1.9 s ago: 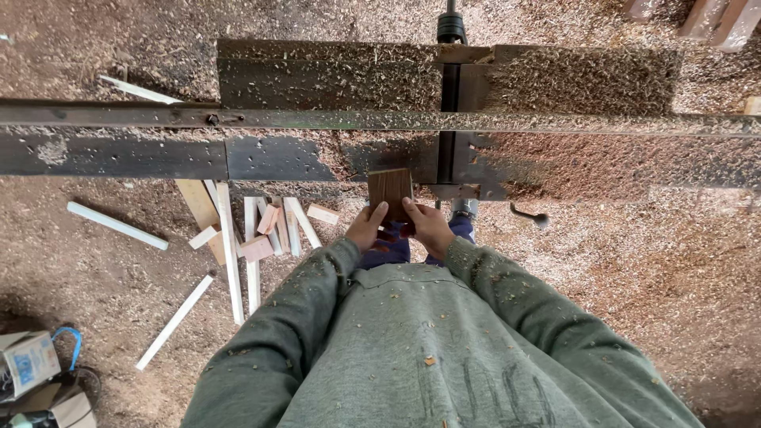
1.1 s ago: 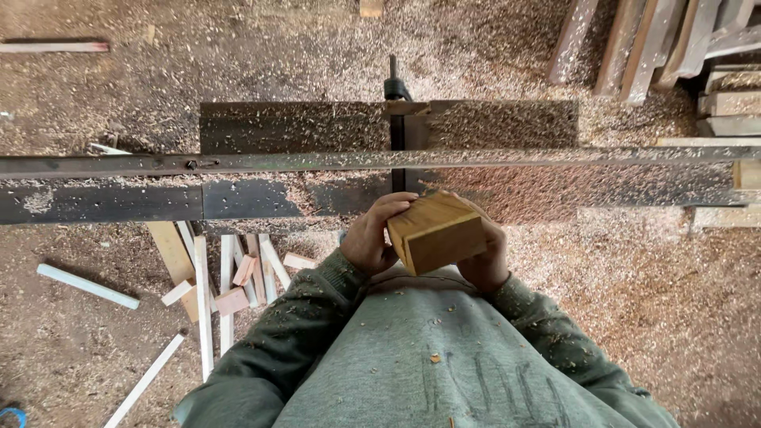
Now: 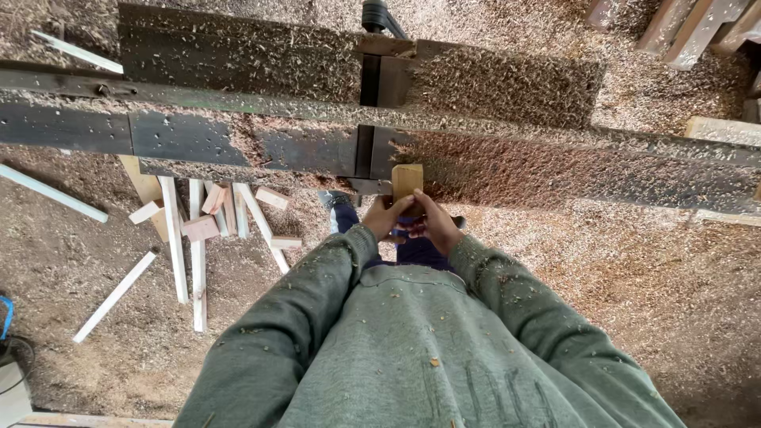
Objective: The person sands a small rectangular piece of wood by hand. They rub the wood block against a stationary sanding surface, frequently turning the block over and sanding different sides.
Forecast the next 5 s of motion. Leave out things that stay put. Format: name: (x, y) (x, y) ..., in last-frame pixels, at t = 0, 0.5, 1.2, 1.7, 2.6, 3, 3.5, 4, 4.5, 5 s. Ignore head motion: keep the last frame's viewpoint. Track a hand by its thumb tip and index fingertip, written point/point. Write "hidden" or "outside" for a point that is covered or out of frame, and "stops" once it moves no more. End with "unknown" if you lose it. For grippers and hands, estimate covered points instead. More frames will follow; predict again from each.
small rectangular wooden block: (408, 185) (383, 182) (321, 188) (331, 251) (416, 188) (432, 192) (442, 194) (447, 179) (428, 164) (406, 161)
left hand: (410, 197)/(397, 199) (378, 190)/(384, 201) (317, 202)/(324, 202) (312, 278)/(309, 202) (411, 242)/(371, 154) (439, 243)/(394, 160) (424, 224)/(410, 184) (420, 220)/(404, 178) (395, 230)/(385, 202) (363, 232)/(357, 211)
right hand: (422, 191)/(405, 208) (393, 190)/(381, 206) (325, 197)/(320, 216) (328, 283)/(323, 205) (412, 223)/(424, 173) (442, 215)/(438, 172) (476, 208)/(434, 167) (450, 187)/(441, 166) (425, 181)/(438, 148) (406, 178)/(417, 146)

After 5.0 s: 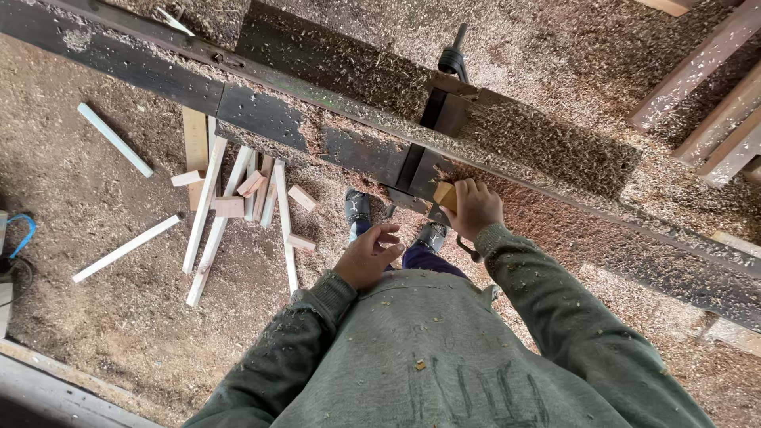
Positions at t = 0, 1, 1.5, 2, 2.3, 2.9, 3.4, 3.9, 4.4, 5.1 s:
small rectangular wooden block: (448, 196) (411, 177) (402, 174) (396, 169) (380, 164) (371, 189) (491, 213) (541, 233) (500, 222) (457, 196)
left hand: (400, 248)/(396, 229) (366, 230)/(366, 214) (385, 199)/(382, 164) (385, 199)/(380, 162) (374, 193)/(365, 157) (368, 212)/(360, 170) (477, 203)/(467, 199) (502, 199)/(493, 226) (459, 227)/(457, 228) (452, 224)/(435, 198)
right hand: (444, 211)/(462, 185) (409, 190)/(422, 165) (398, 189)/(416, 168) (389, 183)/(407, 165) (373, 178)/(392, 160) (363, 208)/(377, 174) (484, 252)/(515, 206) (541, 252)/(559, 221) (497, 238)/(514, 211) (454, 211)/(473, 187)

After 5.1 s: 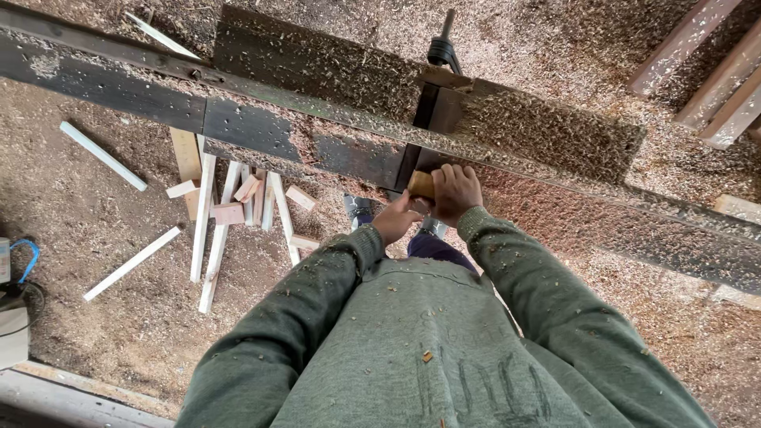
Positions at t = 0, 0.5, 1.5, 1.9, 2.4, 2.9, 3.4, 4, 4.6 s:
small rectangular wooden block: (423, 185) (408, 177) (393, 171) (372, 168) (392, 193) (500, 241) (541, 227) (509, 217) (357, 269)
left hand: (421, 214)/(404, 188) (408, 211)/(402, 197) (387, 205)/(380, 192) (373, 204)/(375, 197) (368, 207)/(358, 161) (495, 254)/(499, 191) (555, 248)/(527, 190) (514, 228)/(484, 191) (339, 270)/(351, 278)
right hand: (420, 202)/(437, 176) (404, 189)/(421, 167) (388, 183)/(408, 162) (371, 179)/(388, 160) (417, 168)/(391, 171) (532, 206)/(480, 195) (566, 237)/(524, 209) (534, 233)/(496, 214) (412, 262)/(395, 249)

